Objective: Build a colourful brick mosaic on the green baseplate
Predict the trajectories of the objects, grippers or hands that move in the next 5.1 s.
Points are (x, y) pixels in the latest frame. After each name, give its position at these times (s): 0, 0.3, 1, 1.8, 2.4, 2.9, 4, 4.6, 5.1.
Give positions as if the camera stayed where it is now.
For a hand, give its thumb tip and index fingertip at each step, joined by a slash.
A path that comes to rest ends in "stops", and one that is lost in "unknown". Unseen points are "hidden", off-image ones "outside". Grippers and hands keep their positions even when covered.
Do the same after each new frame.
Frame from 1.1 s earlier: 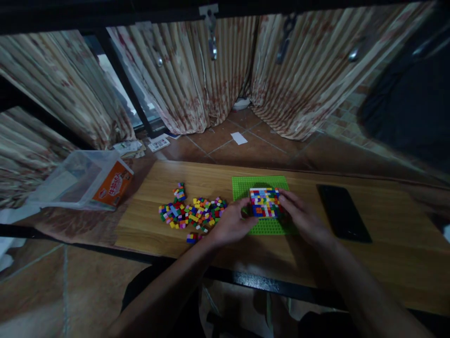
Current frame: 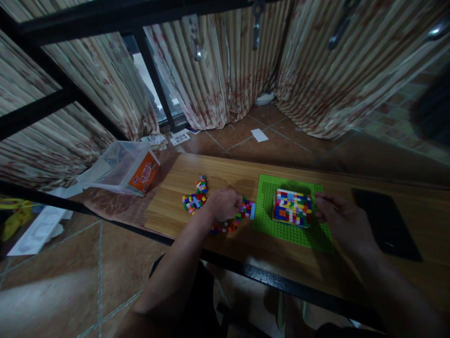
small green brick: hidden hidden hidden (294, 207) (303, 206) (301, 205) hidden hidden hidden
left hand: (236, 208)/(238, 209) (235, 208)/(238, 209) (254, 207)/(253, 208) (287, 205)/(280, 214) (278, 209)/(278, 210) (277, 211)/(278, 210) (251, 204)/(257, 205) (248, 217)/(255, 214) (209, 185)/(211, 180)
right hand: (316, 199)/(313, 198) (313, 199)/(311, 198) (322, 197)/(317, 196) (303, 211)/(297, 207) (306, 209)/(304, 207) (303, 209)/(304, 208) (304, 207)/(305, 204) (313, 205)/(313, 203) (313, 208)/(314, 208)

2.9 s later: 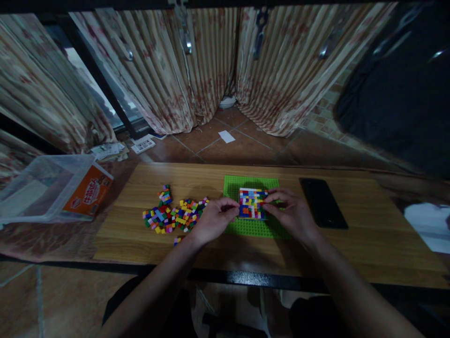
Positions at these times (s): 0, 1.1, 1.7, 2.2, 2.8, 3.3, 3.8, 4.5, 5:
small purple brick: hidden hidden hidden hidden hidden (244, 205) (245, 207) (277, 193) (271, 197)
left hand: (240, 211)/(242, 210) (217, 209)/(222, 209) (215, 223)/(223, 218) (172, 196)/(175, 189) (166, 187)/(169, 187) (247, 205)/(247, 202) (250, 210)/(247, 206) (239, 208)/(242, 209) (233, 208)/(239, 205)
right hand: (262, 205)/(264, 204) (263, 203)/(264, 200) (269, 200)/(271, 197) (271, 202)/(272, 202) (272, 200)/(273, 199) (258, 205)/(251, 200) (248, 215)/(239, 210) (277, 195)/(273, 192) (273, 200)/(266, 197)

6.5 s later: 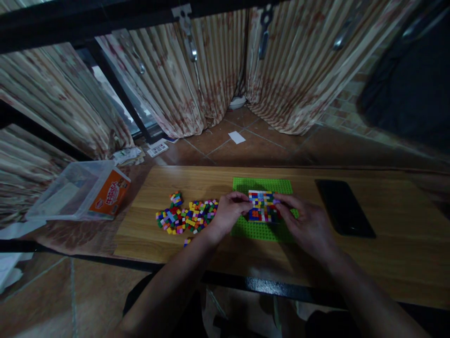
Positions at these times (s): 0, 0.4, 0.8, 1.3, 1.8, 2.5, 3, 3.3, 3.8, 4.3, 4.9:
small purple brick: (276, 202) (277, 199) (260, 203) (255, 202) hidden hidden hidden hidden hidden hidden hidden
left hand: (255, 205)/(250, 202) (256, 206)/(250, 204) (252, 198)/(249, 202) (255, 201)/(251, 206) (257, 202)/(253, 204) (256, 203)/(252, 202) (237, 185)/(236, 194) (210, 195)/(213, 192) (219, 206)/(222, 208) (214, 199)/(220, 199) (258, 210)/(253, 210)
right hand: (278, 205)/(271, 199) (277, 203)/(273, 201) (263, 206)/(259, 205) (258, 204)/(256, 201) (263, 202)/(259, 197) (260, 201)/(257, 198) (273, 194)/(270, 188) (268, 201)/(266, 192) (267, 204)/(267, 194) (274, 200)/(272, 194) (257, 217)/(251, 208)

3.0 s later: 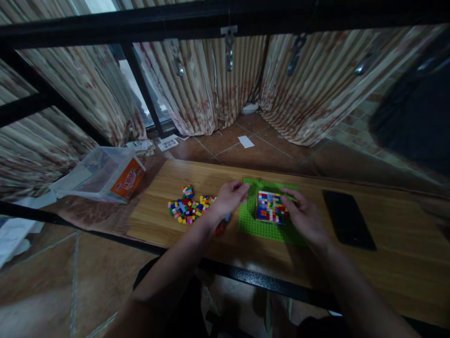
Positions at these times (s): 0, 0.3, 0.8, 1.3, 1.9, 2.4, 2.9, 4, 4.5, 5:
left hand: (249, 185)/(246, 193) (222, 191)/(224, 189) (228, 202)/(231, 205) (225, 196)/(229, 197) (269, 208)/(263, 209) (266, 203)/(264, 209) (261, 204)/(259, 207) (261, 211)/(259, 214) (247, 203)/(249, 206) (197, 203)/(204, 198)
right hand: (282, 197)/(279, 192) (277, 203)/(275, 196) (275, 206)/(275, 197) (283, 203)/(281, 197) (266, 215)/(262, 206) (275, 209)/(269, 207) (274, 208)/(271, 207) (269, 207)/(270, 201) (271, 207)/(275, 193) (283, 202)/(284, 194)

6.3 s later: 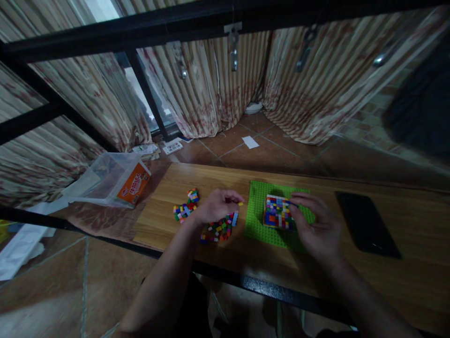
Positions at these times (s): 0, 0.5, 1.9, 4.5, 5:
small yellow brick: (240, 204) (263, 222) (285, 208) hidden hidden
small orange brick: hidden hidden hidden (273, 243) (304, 215)
left hand: (239, 208)/(244, 206) (266, 228)/(270, 218) (260, 221)/(261, 219) outside/(190, 281) (263, 207)/(257, 211)
right hand: (293, 207)/(289, 204) (264, 228)/(258, 221) (281, 211)/(283, 205) (268, 246)/(266, 240) (301, 221)/(301, 217)

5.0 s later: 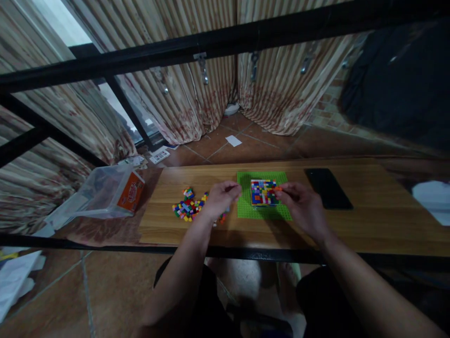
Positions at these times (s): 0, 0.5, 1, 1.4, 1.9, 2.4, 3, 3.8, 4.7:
small orange brick: (278, 190) (266, 194) (275, 190) (270, 193) hidden hidden hidden hidden hidden
long light blue brick: (227, 204) (227, 204) (227, 204) (227, 204) (227, 204) (227, 204) (227, 204) (228, 200) (244, 199)
left hand: (246, 189)/(243, 194) (268, 194)/(266, 197) (265, 192)/(265, 196) (254, 189)/(255, 189) (254, 191)/(256, 190) (248, 188)/(250, 188) (228, 210)/(232, 206) (226, 204)/(229, 202) (242, 199)/(245, 197)
right hand: (276, 194)/(277, 192) (268, 200)/(266, 202) (276, 194)/(273, 190) (269, 195)/(269, 192) (268, 195)/(270, 189) (268, 194)/(271, 192) (273, 192)/(275, 190) (279, 188)/(279, 187) (276, 187)/(274, 188)

